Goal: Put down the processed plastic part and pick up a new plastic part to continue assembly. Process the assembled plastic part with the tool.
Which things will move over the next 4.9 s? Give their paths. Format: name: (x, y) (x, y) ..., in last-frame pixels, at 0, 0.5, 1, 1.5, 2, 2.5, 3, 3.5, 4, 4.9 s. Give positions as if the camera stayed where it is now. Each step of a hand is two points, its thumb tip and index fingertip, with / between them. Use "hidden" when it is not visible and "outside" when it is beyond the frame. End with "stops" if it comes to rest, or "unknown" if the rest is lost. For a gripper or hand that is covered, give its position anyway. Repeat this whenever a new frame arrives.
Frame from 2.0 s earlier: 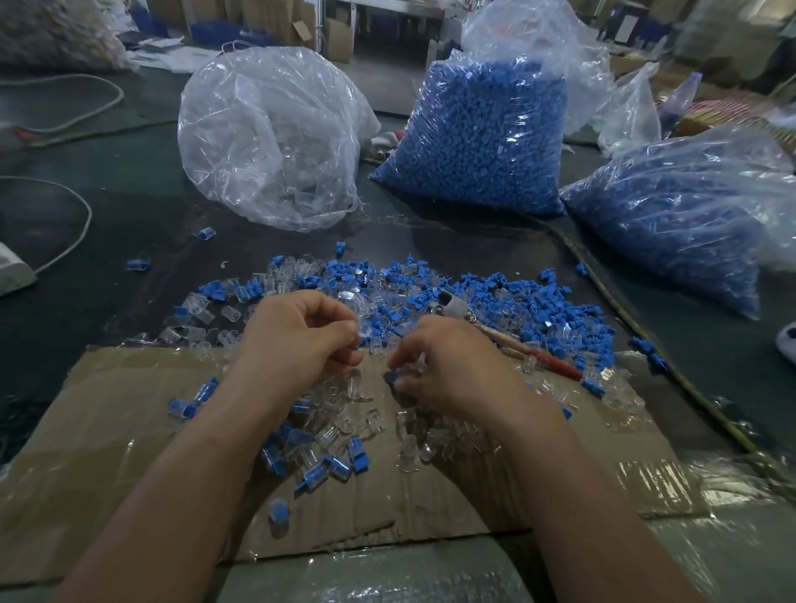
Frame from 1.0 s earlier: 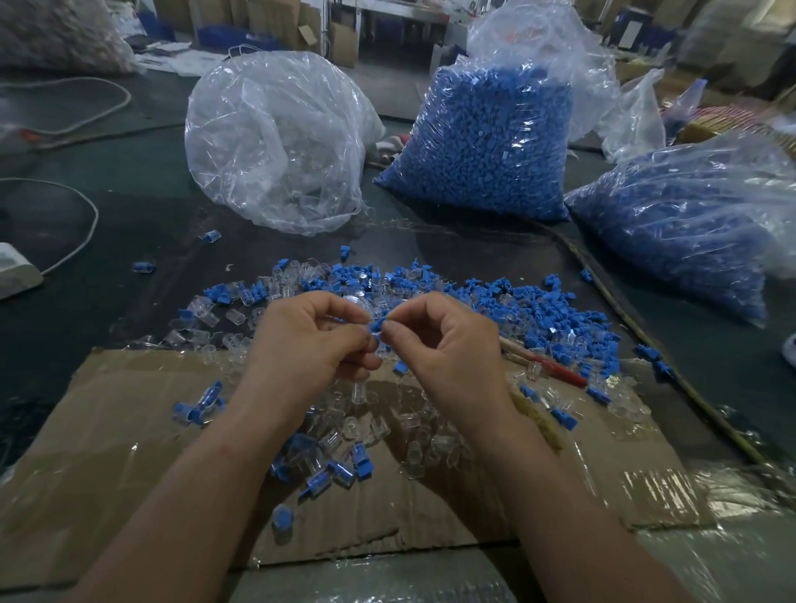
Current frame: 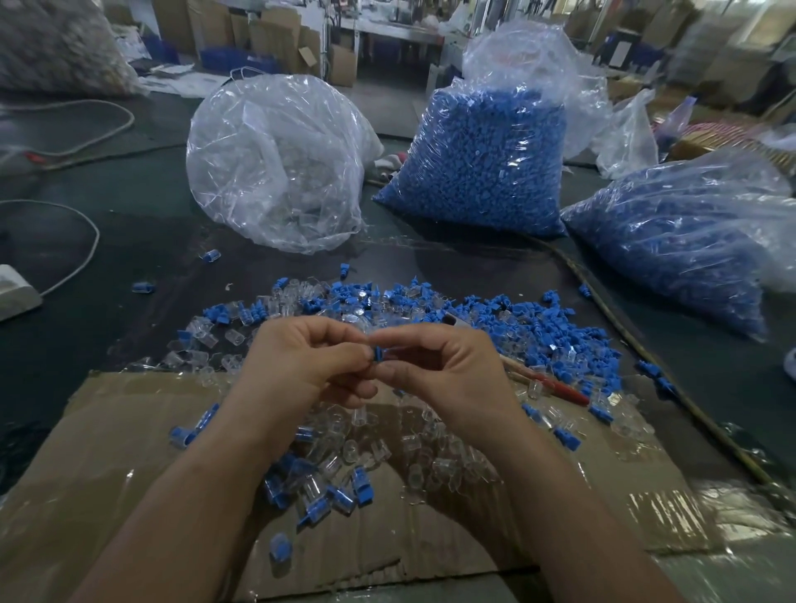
pliers with red and taped yellow handles: (515, 369) (515, 369) (515, 369) (515, 369) (483, 363) (484, 338) (446, 327) (421, 341) (423, 344) (450, 344)
small blue plastic insert: (378, 354) (383, 354) (382, 357) hidden hidden hidden (366, 318) (359, 311) (363, 313) hidden
small clear plastic housing: (373, 354) (378, 354) (376, 357) hidden hidden hidden (361, 315) (361, 319) (364, 321) hidden
left hand: (372, 357)/(373, 352) (379, 365)/(382, 357) (381, 369)/(381, 363) (371, 362)/(367, 355) (374, 360)/(370, 351) (372, 356)/(369, 349) (363, 327)/(365, 323) (355, 320)/(357, 313) (361, 321)/(364, 315) (307, 332)/(320, 342)
right hand: (367, 373)/(361, 337) (380, 362)/(375, 321) (380, 359)/(370, 336) (400, 352)/(409, 310) (463, 415)/(494, 351) (486, 366)/(498, 354) (448, 352)/(457, 342) (427, 367)/(422, 329) (431, 370)/(436, 353) (445, 361)/(458, 336)

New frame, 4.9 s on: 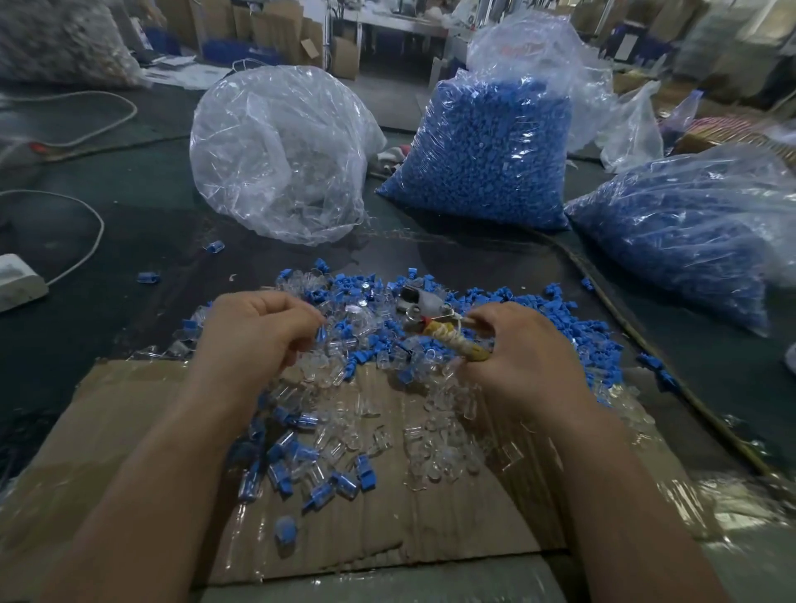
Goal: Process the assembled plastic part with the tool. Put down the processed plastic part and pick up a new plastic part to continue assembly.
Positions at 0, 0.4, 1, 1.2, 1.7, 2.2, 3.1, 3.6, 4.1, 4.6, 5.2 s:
pliers with red and taped yellow handles: (453, 333) (485, 332) (489, 349) (488, 351) (487, 350) (522, 359) stops
small blue plastic insert: (405, 374) (405, 374) (405, 374) (405, 374) (405, 374) (404, 372) (406, 347) (399, 341) (390, 338) (391, 339) (385, 347)
small clear plastic housing: hidden hidden hidden hidden (353, 359) (358, 344) (377, 354) (382, 346) (381, 343) (386, 337) (378, 345)
left hand: (312, 321)/(325, 331) (299, 343)/(296, 365) (361, 355)/(353, 341) (350, 361)/(356, 348) (361, 356)/(368, 344) (369, 344)/(376, 338) (389, 367)/(389, 346) (395, 359)/(398, 323) (395, 349)/(407, 313) (393, 346)/(402, 325) (381, 358)/(381, 349)
right hand: (448, 351)/(460, 326) (464, 355)/(497, 332) (465, 378)/(504, 340) (463, 385)/(503, 338) (461, 364)/(492, 339) (378, 383)/(382, 358) (403, 344)/(401, 350) (389, 344)/(399, 353) (378, 348)/(386, 341) (383, 352)/(381, 324) (381, 367)/(374, 329)

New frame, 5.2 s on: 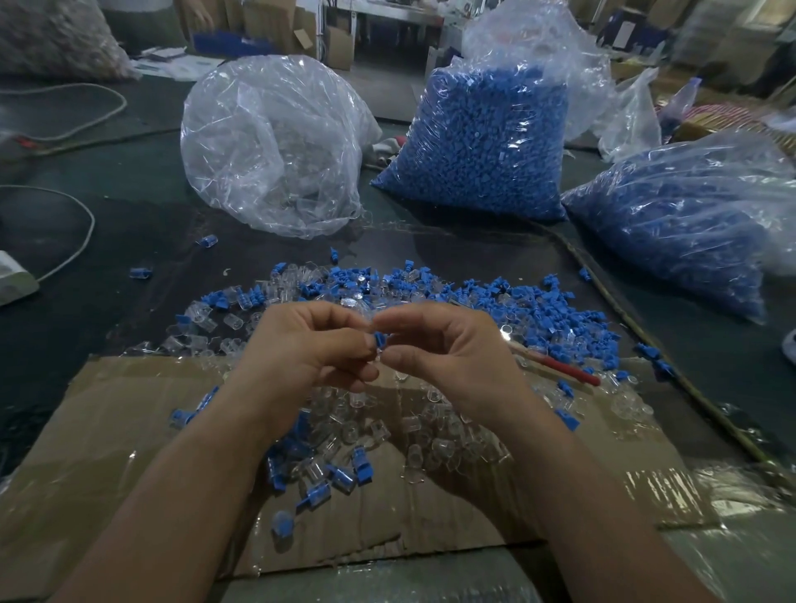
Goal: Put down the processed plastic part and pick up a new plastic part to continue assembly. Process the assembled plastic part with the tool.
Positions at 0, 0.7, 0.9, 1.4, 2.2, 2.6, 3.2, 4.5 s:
pliers with red and taped yellow handles: (520, 349) (520, 349) (520, 349) (520, 349) (520, 349) (485, 349) (484, 346) (430, 319)
small blue plastic insert: (379, 339) (385, 343) (386, 341) (385, 340) hidden hidden hidden (364, 298)
small clear plastic housing: (373, 338) (380, 343) (380, 341) (379, 340) hidden hidden hidden (367, 306)
left hand: (376, 351)/(376, 342) (384, 354)/(385, 348) (384, 352)/(382, 343) (383, 349)/(381, 342) (380, 351)/(379, 345) (374, 346)/(373, 338) (374, 347)/(371, 339) (365, 309)/(364, 300)
right hand: (377, 360)/(368, 321) (380, 351)/(372, 321) (381, 351)/(373, 321) (380, 349)/(375, 316) (398, 335)/(406, 298) (476, 375)/(507, 322) (476, 389)/(494, 359) (421, 341)/(420, 286)

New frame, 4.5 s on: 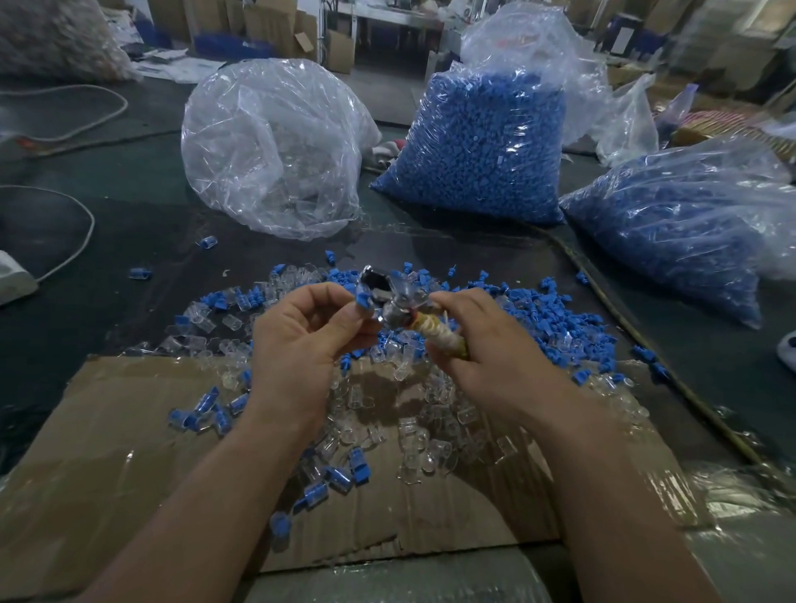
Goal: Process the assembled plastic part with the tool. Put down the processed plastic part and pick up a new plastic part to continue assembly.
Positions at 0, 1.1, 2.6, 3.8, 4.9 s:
pliers with red and taped yellow handles: (428, 321) (423, 329) (489, 340) hidden (527, 359)
left hand: (364, 311)/(363, 301) (363, 306)/(362, 300) (383, 351)/(349, 328) (398, 353)/(404, 347) (406, 379)/(398, 347)
right hand: (420, 343)/(418, 289) (411, 343)/(430, 343) (470, 364)/(496, 330) (424, 344)/(422, 310) (395, 357)/(391, 350)

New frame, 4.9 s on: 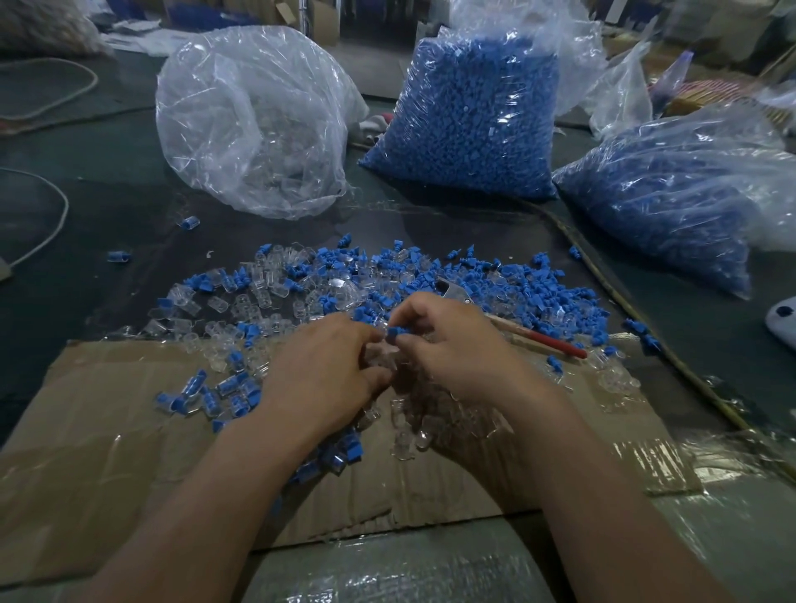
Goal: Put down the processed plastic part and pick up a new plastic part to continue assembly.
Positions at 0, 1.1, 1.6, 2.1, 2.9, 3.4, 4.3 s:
small blue plastic insert: (397, 332) (393, 295) (396, 300) (384, 304) (378, 309) (381, 311) (385, 310)
small clear plastic housing: (377, 354) (381, 308) (371, 308) (378, 315) stops
left hand: (398, 357)/(389, 325) (389, 315)/(373, 302) (364, 320)/(380, 296) (375, 316)/(378, 302) (376, 313)/(382, 310) (378, 320)/(378, 309) (375, 331)/(377, 314)
right hand: (386, 335)/(381, 327) (380, 305)/(381, 297) (388, 309)/(389, 301) (378, 312)/(384, 306) (369, 315)/(370, 293) (375, 323)/(371, 278) (384, 312)/(376, 286)

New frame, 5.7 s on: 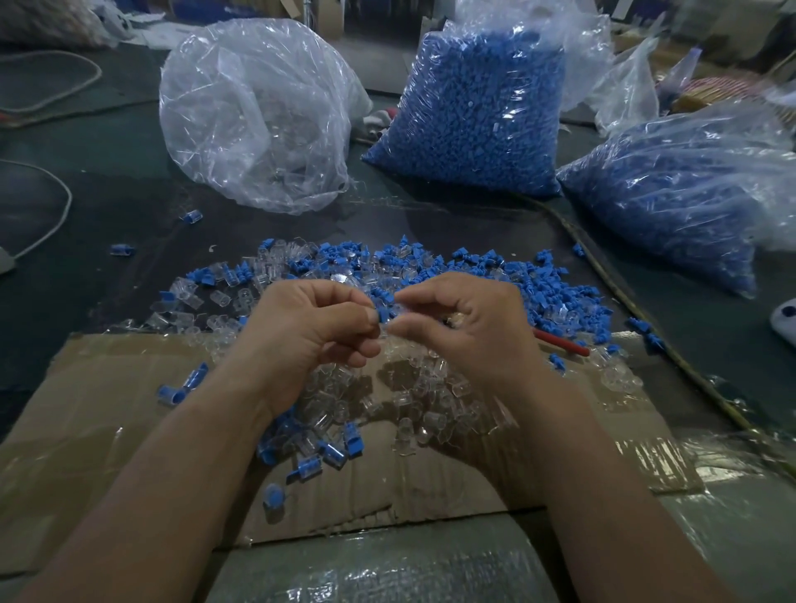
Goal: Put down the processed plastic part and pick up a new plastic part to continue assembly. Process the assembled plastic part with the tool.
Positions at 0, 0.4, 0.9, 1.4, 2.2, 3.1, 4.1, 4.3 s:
pliers with red and taped yellow handles: (545, 337) (480, 321) (479, 323) (482, 263) (420, 301) (417, 305) (467, 302) (470, 304)
small blue plastic insert: hidden hidden hidden (365, 289) (356, 274) (354, 274) hidden hidden
left hand: (379, 324)/(375, 319) (376, 321)/(374, 316) (377, 319)/(375, 313) (360, 297)/(359, 292) (358, 277)/(355, 270) (353, 278)/(355, 273) (343, 399)/(334, 392) (343, 321)/(328, 322)
right hand: (378, 320)/(384, 296) (468, 343)/(493, 298) (481, 351)/(491, 324) (484, 294)/(474, 281) (432, 329)/(422, 293) (426, 334)/(415, 307) (443, 327)/(481, 281) (446, 325)/(483, 286)

